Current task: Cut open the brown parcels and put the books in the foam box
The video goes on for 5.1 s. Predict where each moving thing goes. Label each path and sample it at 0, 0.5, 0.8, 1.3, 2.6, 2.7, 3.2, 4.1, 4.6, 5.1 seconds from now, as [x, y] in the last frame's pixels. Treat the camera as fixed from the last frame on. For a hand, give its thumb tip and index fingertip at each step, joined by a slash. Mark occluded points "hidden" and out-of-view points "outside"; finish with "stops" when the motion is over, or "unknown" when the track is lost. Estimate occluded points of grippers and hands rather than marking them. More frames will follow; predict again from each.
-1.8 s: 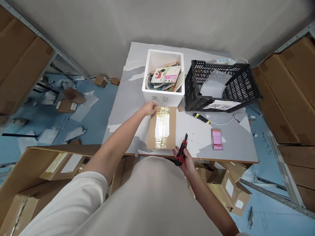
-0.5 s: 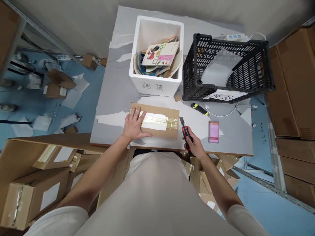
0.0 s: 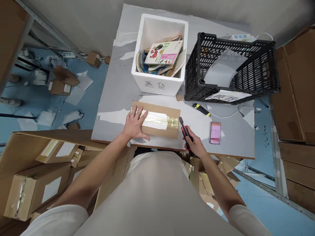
taped brown cardboard parcel: [156, 120] [155, 119] [155, 119] [156, 122] [157, 125] [157, 125] [156, 130] [154, 111] [155, 109] [156, 109]
red and black utility knife: [186, 134] [189, 136] [187, 138] [185, 156] [183, 136] [181, 140] [187, 132] [173, 106] [188, 110] [201, 114]
left hand: [151, 136]/[147, 111] [151, 135]/[147, 111] [152, 135]/[147, 111] [152, 135]/[149, 112] [132, 132]/[135, 126] [135, 139]/[137, 130] [132, 130]/[133, 130] [147, 124]/[153, 120] stops
right hand: [185, 136]/[187, 125] [188, 138]/[185, 126] [186, 141]/[186, 129] [183, 154]/[185, 141] [179, 138]/[181, 134] [177, 142]/[179, 138] [183, 136]/[185, 131] [163, 110]/[162, 102] [152, 110]/[140, 108] [206, 119]/[195, 113]

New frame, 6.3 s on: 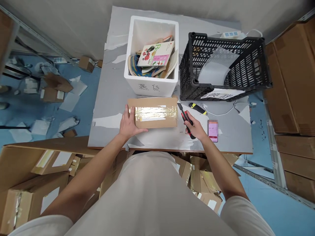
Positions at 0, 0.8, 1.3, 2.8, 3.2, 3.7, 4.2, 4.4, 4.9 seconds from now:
taped brown cardboard parcel: [153, 113] [152, 112] [153, 112] [154, 123] [156, 123] [156, 123] [151, 124] stops
red and black utility knife: [186, 120] [186, 121] [188, 129] [167, 103] [179, 123] [176, 147] [180, 122] [183, 134] [182, 137]
left hand: [149, 131]/[133, 107] [148, 131]/[133, 107] [149, 128]/[134, 105] [139, 143]/[137, 148] [142, 141]/[138, 130] [147, 106]/[142, 99] [139, 133]/[135, 120] [146, 134]/[140, 117] [148, 141]/[140, 117]
right hand: [185, 122]/[186, 111] [184, 122]/[186, 112] [186, 130]/[186, 118] [167, 104]/[171, 98] [176, 121]/[179, 117] [177, 141]/[178, 141] [180, 122]/[181, 116] [181, 133]/[185, 123] [181, 136]/[183, 125]

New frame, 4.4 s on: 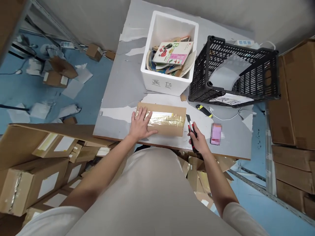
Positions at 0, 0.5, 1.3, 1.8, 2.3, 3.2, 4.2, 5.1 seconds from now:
taped brown cardboard parcel: [161, 119] [162, 119] [163, 121] [166, 125] [165, 124] [158, 122] [160, 120] [155, 118]
red and black utility knife: [192, 133] [191, 135] [192, 151] [190, 130] [190, 134] [189, 141] stops
left hand: [156, 129]/[152, 112] [157, 136]/[152, 112] [157, 135]/[152, 112] [157, 134]/[153, 117] [154, 131]/[156, 126] [155, 136]/[152, 120] [158, 128]/[156, 126] [145, 128]/[138, 100]
right hand: [190, 132]/[193, 123] [190, 135]/[192, 125] [190, 151]/[188, 140] [189, 139]/[190, 129] [173, 123]/[174, 109] [176, 109]/[173, 103] [172, 125]/[170, 120] [182, 116]/[179, 109]

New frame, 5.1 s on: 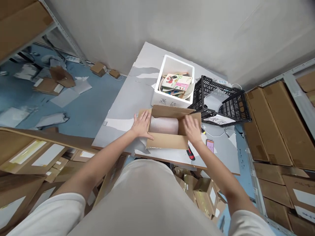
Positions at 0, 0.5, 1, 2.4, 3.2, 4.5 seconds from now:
taped brown cardboard parcel: [168, 128] [168, 120] [169, 121] [182, 127] stops
white foam wrapping sheet: [164, 125] [163, 122] [163, 119] hidden [148, 139] [148, 139]
salmon-pink book: hidden [164, 128] [164, 128] [186, 137] [179, 135] [183, 138]

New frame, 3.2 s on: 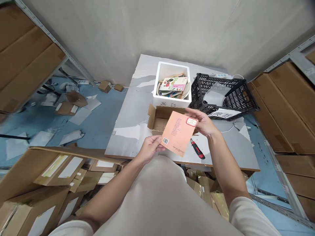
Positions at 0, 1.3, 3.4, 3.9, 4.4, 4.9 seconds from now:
taped brown cardboard parcel: [165, 119] [165, 119] [172, 122] [236, 166] outside outside
white foam wrapping sheet: [143, 134] [143, 134] [146, 131] [193, 137] [235, 199] [209, 194]
salmon-pink book: [179, 133] [184, 136] [170, 82] stops
left hand: [164, 138]/[167, 140] [169, 142]/[172, 143] [147, 122]/[151, 123] [192, 150]/[196, 146] outside/[265, 229] [202, 177]/[200, 164]
right hand: [188, 122]/[184, 111] [194, 115]/[185, 110] [188, 139]/[191, 132] [238, 212]/[251, 211] unknown

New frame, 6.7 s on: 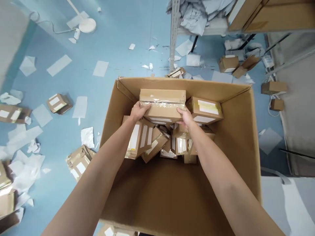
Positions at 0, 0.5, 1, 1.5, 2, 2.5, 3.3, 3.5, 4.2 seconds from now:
brown parcel with dark taped seam: hidden [174, 117] outside outside outside outside stops
brown parcel with white label and yellow tape: [205, 109] [205, 109] [205, 109] [205, 109] [205, 109] [205, 109] [204, 117] [221, 132] hidden

